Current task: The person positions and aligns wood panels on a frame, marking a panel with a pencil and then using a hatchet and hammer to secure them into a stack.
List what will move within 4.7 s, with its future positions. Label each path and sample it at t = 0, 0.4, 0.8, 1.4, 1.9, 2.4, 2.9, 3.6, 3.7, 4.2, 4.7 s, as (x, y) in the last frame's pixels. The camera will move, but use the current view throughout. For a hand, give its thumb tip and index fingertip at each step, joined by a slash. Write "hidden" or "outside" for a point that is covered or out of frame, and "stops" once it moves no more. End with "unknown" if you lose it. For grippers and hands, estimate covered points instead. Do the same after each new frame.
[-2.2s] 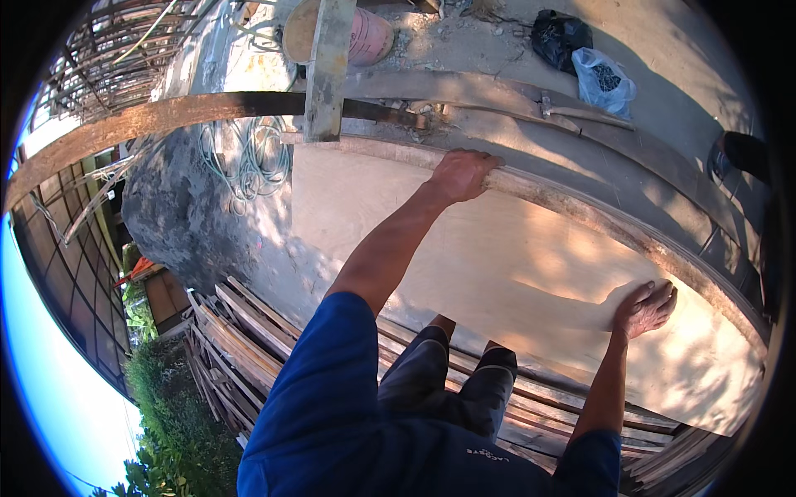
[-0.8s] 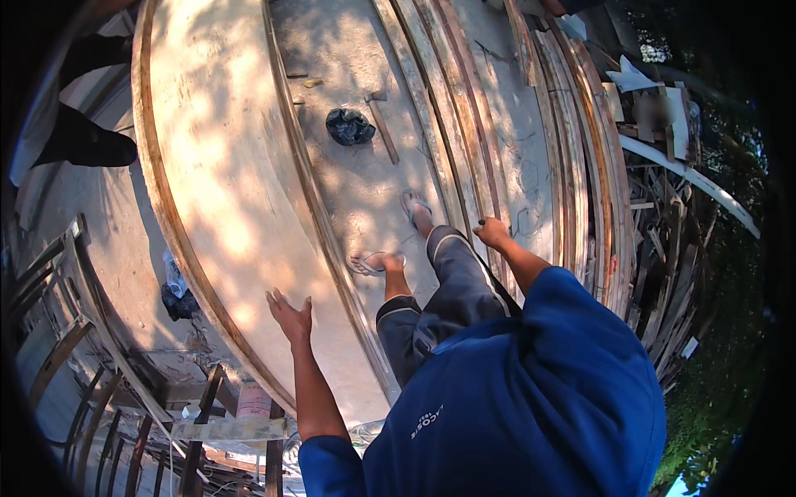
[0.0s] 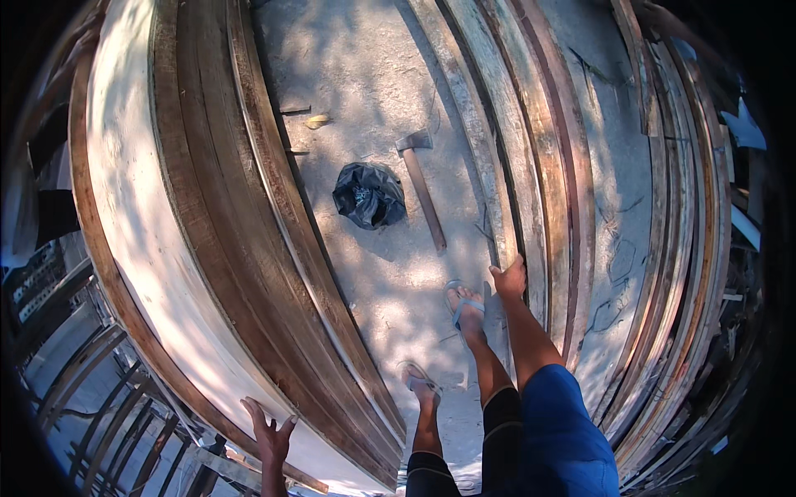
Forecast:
pale wooden strip: (479, 143) (480, 149) (510, 161) (648, 336) hidden hidden hidden outside (381, 489) (328, 388) (299, 275)
left hand: (294, 421)/(248, 397) (296, 417)/(248, 393) (298, 400)/(248, 380) (597, 456)/(647, 454) unknown
right hand: (491, 269)/(519, 257) (499, 288)/(515, 264) (538, 331)/(550, 315) (632, 471)/(650, 459) unknown

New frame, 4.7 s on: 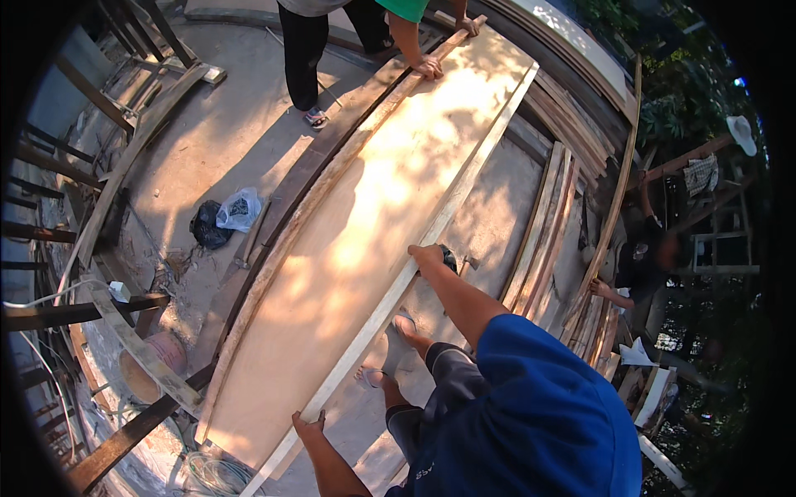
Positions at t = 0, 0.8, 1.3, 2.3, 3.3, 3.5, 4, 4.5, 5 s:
pale wooden strip: (410, 267) (421, 263) (411, 264) (446, 119) stops
long pale plywood panel: (575, 40) (575, 40) (575, 40) (575, 40) (575, 40) (575, 40) (575, 40) (575, 40) (568, 2)
left hand: (294, 409)/(302, 406) (322, 401)/(327, 398) (309, 393)/(321, 393) (416, 367)/(398, 358) (470, 252)/(452, 250) (500, 182)/(483, 179) (542, 112)/(527, 106) (527, 128)/(514, 132) (545, 154)/(536, 159)
right hand: (408, 248)/(418, 252) (424, 236)/(438, 237) (420, 227)/(434, 235) (506, 382)/(499, 387) (551, 321)/(551, 318) (551, 295)/(551, 297) (583, 198)/(582, 199) (575, 104)/(574, 106) (581, 74)/(575, 80)

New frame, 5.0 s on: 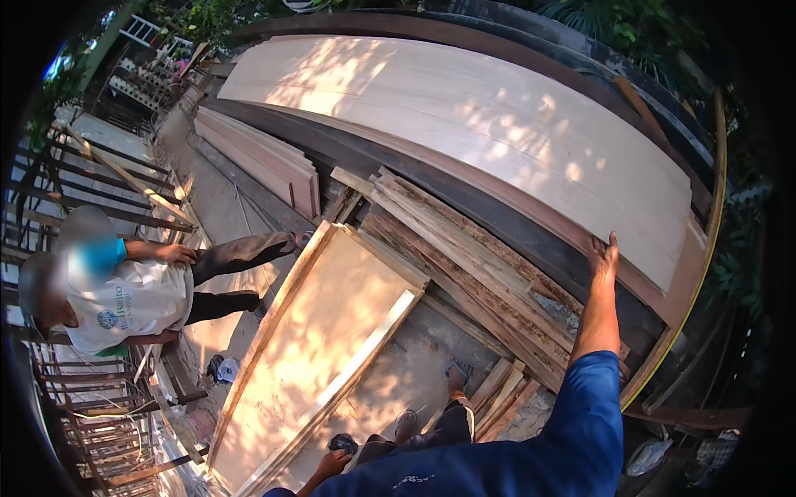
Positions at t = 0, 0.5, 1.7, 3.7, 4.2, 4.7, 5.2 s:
long pale plywood panel: (479, 112) (454, 132) (271, 301) (388, 303) (388, 312) (368, 331) (392, 366)
left hand: (352, 459)/(349, 455) (405, 409)/(406, 407) (420, 421)/(426, 413) (417, 408)/(423, 410) (406, 398)/(424, 408) (398, 402)/(416, 409) (405, 398)/(424, 395)
right hand: (613, 230)/(606, 233) (585, 286)/(573, 289) (528, 478)/(522, 470) (549, 428)/(527, 445) (526, 442)/(518, 445) (513, 485)/(515, 474) outside

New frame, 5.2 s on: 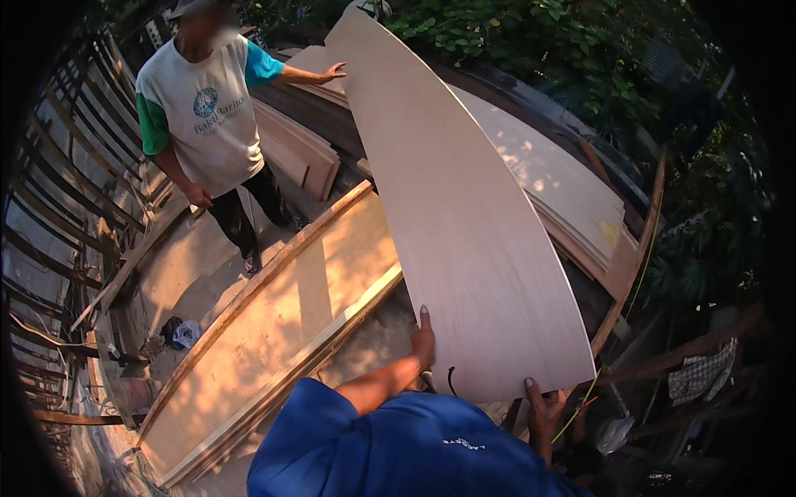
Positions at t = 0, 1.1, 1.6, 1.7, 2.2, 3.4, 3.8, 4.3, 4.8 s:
long pale plywood panel: (460, 217) (255, 269) (234, 257) (236, 263) (235, 272) (198, 367) (184, 385) (190, 370) (188, 399)
left hand: (424, 308)/(428, 323) (346, 445)/(330, 407) (287, 432)/(268, 412) (284, 434)/(266, 419) (238, 435)/(229, 418) outside (218, 488)/(223, 470) outside outside
right hand: (532, 380)/(536, 376) (269, 456)/(281, 455) (236, 386)/(258, 367) (266, 307)/(287, 296) (295, 232)/(288, 241) (241, 448)/(248, 451) (227, 469)/(235, 474) (293, 246)/(285, 260) (257, 265)/(254, 267)

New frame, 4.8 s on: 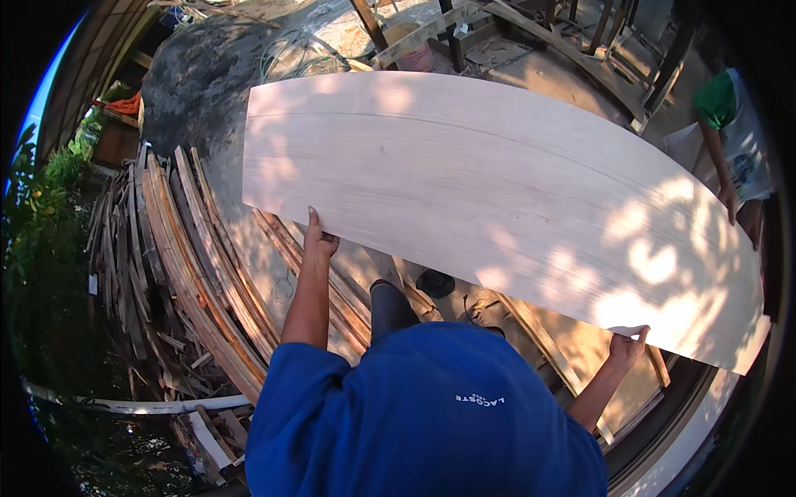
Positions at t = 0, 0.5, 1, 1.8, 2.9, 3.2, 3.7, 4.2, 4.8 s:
long pale plywood panel: (498, 199) (452, 151) (434, 148) (416, 137) (412, 145) (409, 145) (470, 186) stops
left hand: (309, 205)/(324, 207) (320, 151)/(332, 158) (318, 126)/(331, 137) (321, 115)/(330, 128) (335, 120)/(344, 130) (334, 121)/(341, 135) (338, 134)/(333, 148) (362, 191)/(359, 197) (323, 177)/(319, 185)
right hand: (648, 326)/(645, 317) (625, 302)/(621, 292) (578, 298)/(571, 282) (524, 282)/(516, 276) (493, 273)/(503, 295) (481, 265)/(494, 285) (448, 226)/(446, 245) (421, 181)/(425, 189) (422, 166)/(428, 175)

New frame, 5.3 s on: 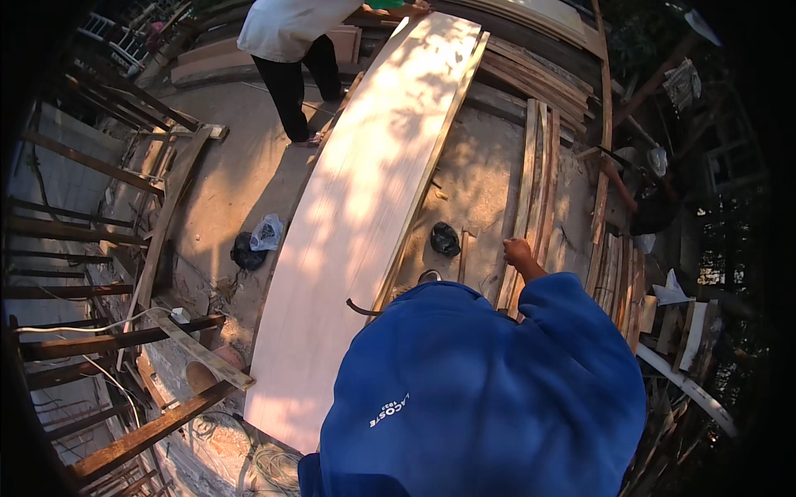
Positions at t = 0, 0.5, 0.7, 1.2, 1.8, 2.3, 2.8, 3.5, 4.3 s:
wooden-handled hatchet: (464, 255) (464, 255) (464, 255) (464, 255) (464, 255) (464, 255) (458, 251) (458, 253) (503, 255)
handful of nails: hidden hidden hidden hidden hidden hidden hidden (437, 245) (451, 234)
left hand: (347, 361)/(345, 362) (350, 347)/(349, 353) (366, 350)/(364, 355) (396, 321)/(390, 326) (453, 251)/(447, 247) (446, 257)/(442, 260) (442, 254)/(440, 248) (439, 244)/(437, 243) (447, 230)/(449, 233)
right hand: (500, 242)/(501, 246) (480, 340)/(482, 341) (495, 330)/(495, 332) (500, 304)/(501, 304) (488, 273)/(488, 275) (462, 272)/(465, 274) (453, 270)/(460, 272) (451, 272)/(458, 273) (506, 276)/(507, 275)

